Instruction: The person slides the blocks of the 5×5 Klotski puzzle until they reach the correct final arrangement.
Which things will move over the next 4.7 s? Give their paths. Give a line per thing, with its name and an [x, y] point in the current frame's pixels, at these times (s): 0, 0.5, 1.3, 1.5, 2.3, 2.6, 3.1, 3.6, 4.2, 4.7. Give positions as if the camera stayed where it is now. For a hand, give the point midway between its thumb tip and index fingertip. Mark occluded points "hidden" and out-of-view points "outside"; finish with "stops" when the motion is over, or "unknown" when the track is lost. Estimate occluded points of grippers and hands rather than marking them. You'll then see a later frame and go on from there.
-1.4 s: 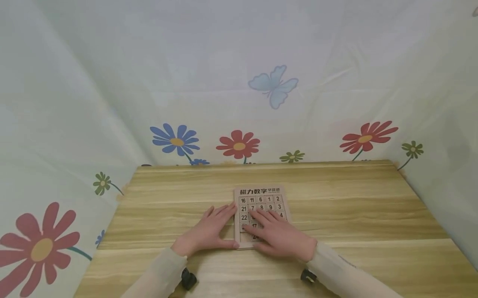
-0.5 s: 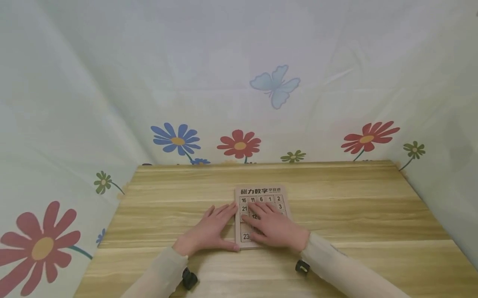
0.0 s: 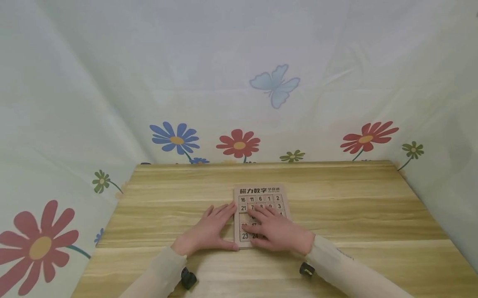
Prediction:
right hand: [242, 231] [240, 216] [240, 209] [240, 211] [241, 208] [250, 207] [250, 207] [262, 207] stops

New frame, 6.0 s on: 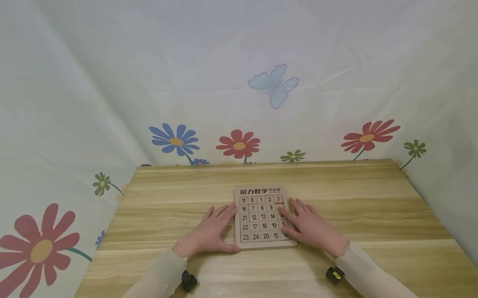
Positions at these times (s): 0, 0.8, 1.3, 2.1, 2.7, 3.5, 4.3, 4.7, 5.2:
wooden number tile 15: [276, 235] [276, 235] [276, 235] [276, 235] [277, 236] hidden hidden [286, 235] hidden
wooden number tile 20: [266, 236] [266, 236] [266, 236] [266, 236] [266, 236] [267, 236] [273, 236] stops
wooden number tile 24: [255, 237] [255, 237] [255, 237] [255, 237] [255, 237] [255, 237] [256, 237] [266, 236] [266, 236]
right hand: [275, 215] [277, 220] [280, 223] [285, 236] [276, 243] [266, 244] [256, 243] [266, 242] [248, 244]

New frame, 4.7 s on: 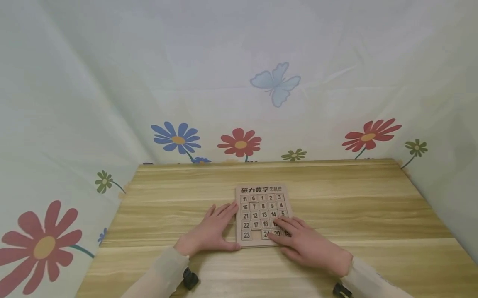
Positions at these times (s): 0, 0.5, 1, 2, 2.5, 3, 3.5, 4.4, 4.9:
wooden number tile 23: [246, 235] [247, 236] [257, 235] hidden hidden hidden hidden [257, 235] [257, 235]
wooden number tile 22: [246, 225] [246, 225] [246, 225] [247, 236] stops
right hand: [268, 240] [249, 242] [259, 240] [246, 238] [244, 225] [245, 222] [245, 223] [243, 214] [249, 206]

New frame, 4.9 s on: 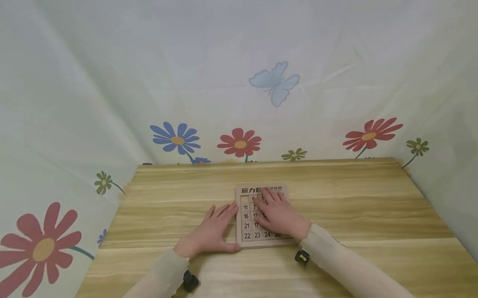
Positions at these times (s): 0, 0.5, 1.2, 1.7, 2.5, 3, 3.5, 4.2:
right hand: [249, 206] [248, 206] [252, 206] [262, 205] [271, 204] [266, 208] [274, 209] [279, 224]

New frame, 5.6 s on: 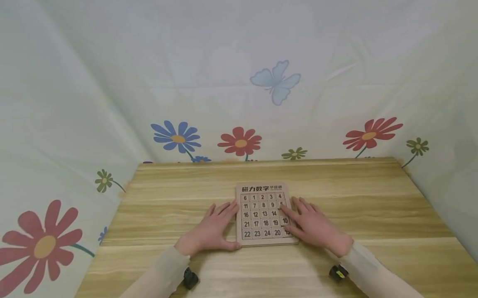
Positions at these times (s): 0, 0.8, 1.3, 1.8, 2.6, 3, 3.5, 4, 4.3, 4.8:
wooden number tile 23: [257, 233] [257, 233] [257, 233] [257, 234] [263, 234] hidden hidden hidden [267, 233] [267, 233]
wooden number tile 22: [247, 234] [247, 234] [247, 234] [247, 234] [253, 234] [257, 234] stops
wooden number tile 21: [246, 224] [246, 224] [246, 224] [246, 224] [246, 224] [246, 224] [247, 224] [248, 234] stops
wooden number tile 16: [246, 214] [246, 214] [246, 214] [246, 214] [246, 214] [246, 214] [246, 215] [247, 224] stops
right hand: [278, 216] [280, 226] [283, 232] [253, 240] [251, 240] [251, 234] [242, 214] [243, 226] [243, 209] [242, 214]

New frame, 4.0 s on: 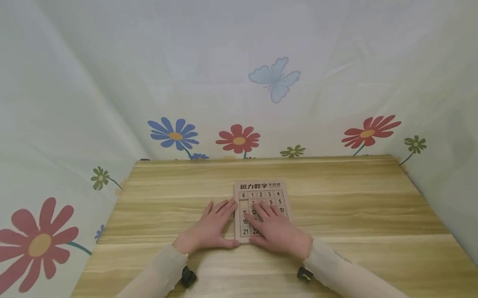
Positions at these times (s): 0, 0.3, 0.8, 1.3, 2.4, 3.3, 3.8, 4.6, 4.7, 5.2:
wooden number tile 20: [279, 231] [279, 231] [279, 231] [279, 231] [279, 231] [285, 230] [284, 221] stops
right hand: [242, 224] [241, 207] [240, 212] [274, 200] [273, 207] [281, 236] [281, 231] [273, 234] stops

